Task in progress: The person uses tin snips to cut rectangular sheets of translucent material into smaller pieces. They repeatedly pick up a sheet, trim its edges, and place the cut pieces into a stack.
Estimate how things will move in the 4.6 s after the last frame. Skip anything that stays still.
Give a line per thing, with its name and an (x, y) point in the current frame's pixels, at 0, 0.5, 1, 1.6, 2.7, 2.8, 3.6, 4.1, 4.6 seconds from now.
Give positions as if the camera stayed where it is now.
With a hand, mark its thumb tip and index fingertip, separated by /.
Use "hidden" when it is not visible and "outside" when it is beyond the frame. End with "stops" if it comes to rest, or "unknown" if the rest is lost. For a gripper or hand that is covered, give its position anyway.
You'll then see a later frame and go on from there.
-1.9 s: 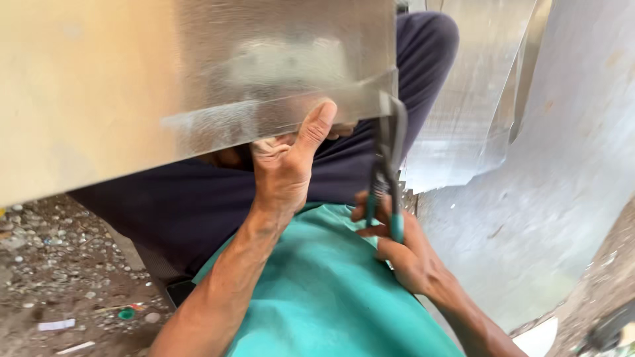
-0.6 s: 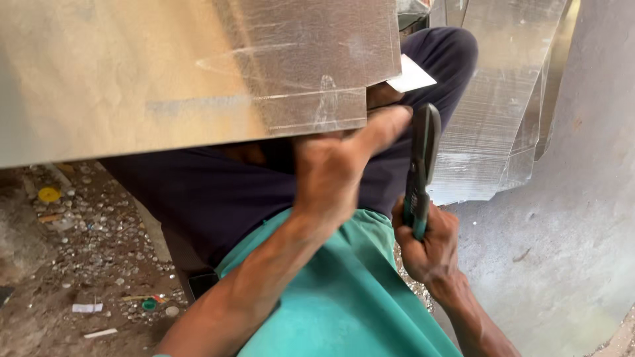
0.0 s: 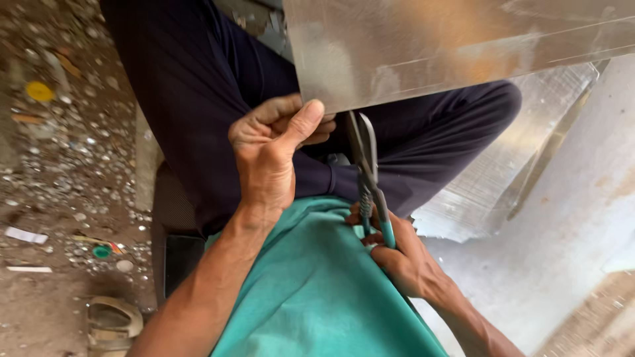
tin snips with teal handles: (369, 178) (371, 160) (382, 169) (434, 169) (445, 187) (415, 179) (337, 144) (337, 143) (353, 140)
shiny silver metal sheet: (446, 45) (426, 51) (448, 62) (334, 59) (329, 40) (321, 32) (392, 13) (385, 17) (430, 20)
left hand: (315, 108)/(318, 100) (327, 113)/(326, 108) (353, 50)/(346, 79) (436, 117)/(435, 105) (451, 124)/(443, 105) (359, 95)/(357, 77) (257, 88)/(263, 63) (280, 80)/(281, 77) outside
right hand: (383, 257)/(354, 212) (381, 242)/(351, 194) (386, 223)/(381, 226) (404, 234)/(395, 188) (423, 223)/(416, 228) (408, 227)/(401, 227) (349, 234)/(313, 182) (349, 227)/(321, 193) (369, 213)/(362, 209)

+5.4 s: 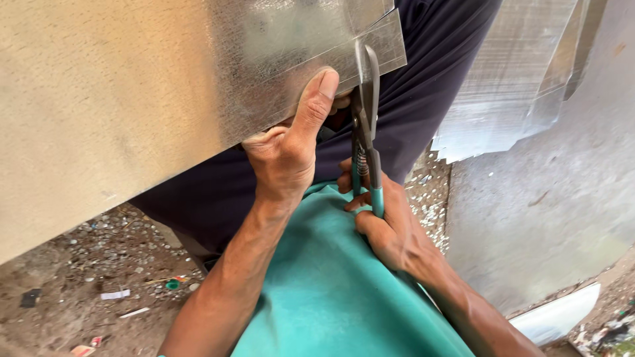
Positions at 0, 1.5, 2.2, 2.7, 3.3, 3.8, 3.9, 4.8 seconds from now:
tin snips with teal handles: (366, 137) (318, 163) (285, 147) (296, 140) (379, 120) (382, 113) (385, 113) (385, 151)
shiny silver metal sheet: (174, 91) outside outside outside (204, 66) (190, 69) (189, 64) outside
left hand: (327, 90)/(319, 75) (143, 163)/(129, 136) (174, 150)/(174, 139) (36, 42)/(112, 95) (342, 64)/(336, 47) (349, 71)/(345, 55) (355, 73)/(349, 59) (413, 117)/(397, 72)
right hand: (366, 220)/(345, 165) (360, 239)/(328, 202) (327, 229)/(302, 202) (343, 211)/(328, 207) (363, 210)/(349, 152) (368, 195)/(357, 179) (370, 179)/(365, 181) (385, 190)/(381, 188)

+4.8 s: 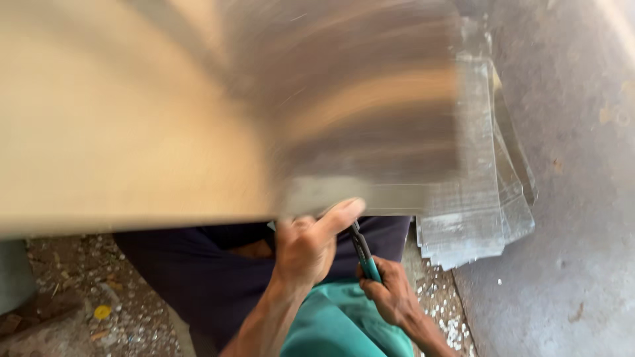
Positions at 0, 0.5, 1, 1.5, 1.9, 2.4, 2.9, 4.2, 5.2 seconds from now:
tin snips with teal handles: (363, 252) (366, 244) (336, 236) (287, 251) (243, 240) (239, 232) (256, 224) (341, 214) (312, 243)
shiny silver metal sheet: (233, 111) outside outside outside hidden hidden hidden hidden hidden
shiny silver metal sheet: hidden (142, 76) (189, 104) (187, 126) (185, 151) (185, 160) hidden (225, 179) (242, 156)
left hand: (346, 206)/(336, 187) outside (191, 150)/(142, 122) (132, 232)/(132, 229) (153, 237)/(161, 229) (150, 233)/(157, 224) unknown
right hand: (367, 282)/(366, 282) (372, 290)/(369, 288) (360, 284)/(352, 282) (323, 295)/(308, 284) (274, 299)/(249, 273) (264, 281)/(252, 274) (301, 272)/(284, 267) (346, 261)/(338, 255) (338, 296)/(321, 285)

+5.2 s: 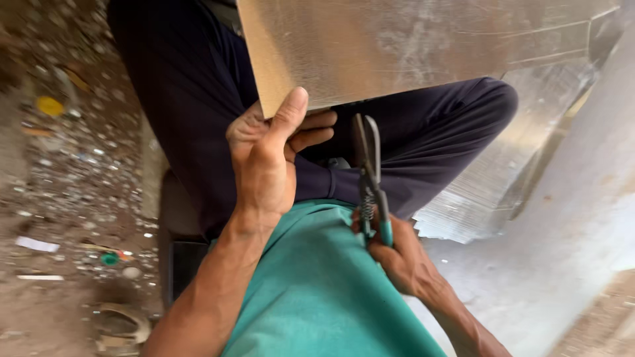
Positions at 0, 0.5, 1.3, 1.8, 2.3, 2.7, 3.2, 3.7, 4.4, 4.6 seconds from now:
tin snips with teal handles: (371, 180) (350, 156) (388, 179) (428, 160) (426, 156) (444, 176) (415, 172) (339, 156) (340, 146) (347, 150)
shiny silver metal sheet: (417, 48) (408, 40) (415, 45) (326, 61) (338, 69) (317, 51) (274, 31) (394, 27) (384, 32) (392, 41)
left hand: (291, 94)/(303, 92) (307, 107)/(305, 101) (338, 11)/(341, 69) (433, 114)/(430, 104) (441, 110)/(441, 99) (454, 107)/(441, 114) (10, 37)/(26, 24) (266, 101)/(273, 101) (272, 108)/(275, 111) outside/(271, 54)
right hand: (380, 248)/(360, 226) (354, 240)/(331, 194) (406, 243)/(378, 214) (404, 223)/(396, 181) (403, 212)/(395, 198) (445, 214)/(443, 207) (401, 222)/(394, 221) (363, 241)/(322, 198) (357, 213)/(350, 211) (390, 222)/(367, 211)

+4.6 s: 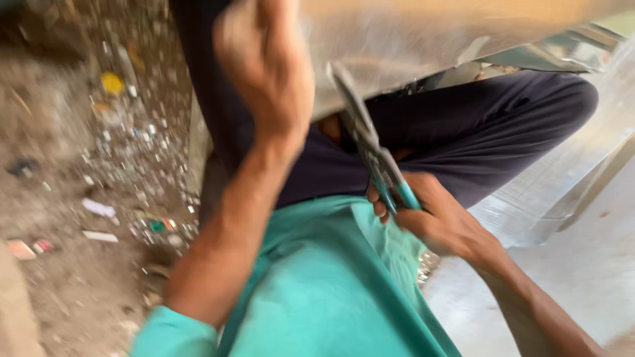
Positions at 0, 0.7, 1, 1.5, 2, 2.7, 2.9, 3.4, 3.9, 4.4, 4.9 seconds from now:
tin snips with teal handles: (369, 144) (435, 171) (436, 170) (447, 205) (448, 182) (401, 157) (404, 154) (405, 157) (456, 180) (457, 159) (461, 176)
shiny silver metal sheet: (427, 38) (279, 65) (282, 69) (294, 54) (301, 29) (506, 59) (503, 66) (501, 73) (310, 57) (295, 71) (305, 47)
left hand: outside/(299, 47) (448, 121)/(445, 113) (449, 128)/(447, 113) (552, 97)/(517, 72) (414, 90)/(408, 58) (373, 101)/(371, 98) (371, 103)/(370, 99) (385, 27)/(376, 47) (463, 113)/(463, 102) (475, 111)/(472, 102) (493, 101)/(484, 92)
right hand: (408, 220)/(385, 207) (408, 237)/(403, 188) (415, 232)/(406, 205) (433, 220)/(440, 210) (436, 222)/(424, 218) (404, 237)/(378, 185) (407, 236)/(383, 194) (404, 215)/(402, 220) (426, 243)/(423, 195) (428, 220)/(423, 182) (469, 221)/(474, 215)

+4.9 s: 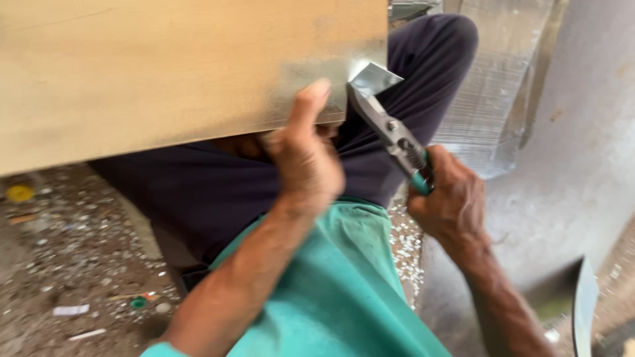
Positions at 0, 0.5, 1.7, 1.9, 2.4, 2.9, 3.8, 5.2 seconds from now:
tin snips with teal handles: (392, 137) (348, 144) (360, 140) (345, 141) (321, 149) (238, 137) (264, 121) (345, 125)
shiny silver metal sheet: (193, 71) (76, 18) outside outside outside hidden hidden hidden
pale green metal sheet: hidden hidden outside outside outside outside outside (111, 77)
left hand: (335, 70)/(333, 58) (236, 120)/(219, 91) unknown
right hand: (418, 179)/(420, 172) (376, 182)/(371, 176) (369, 198)/(363, 192) (361, 193)/(354, 188) (342, 204)/(335, 201) (282, 226)/(246, 181) (308, 187)/(299, 182) (372, 171)/(371, 161)

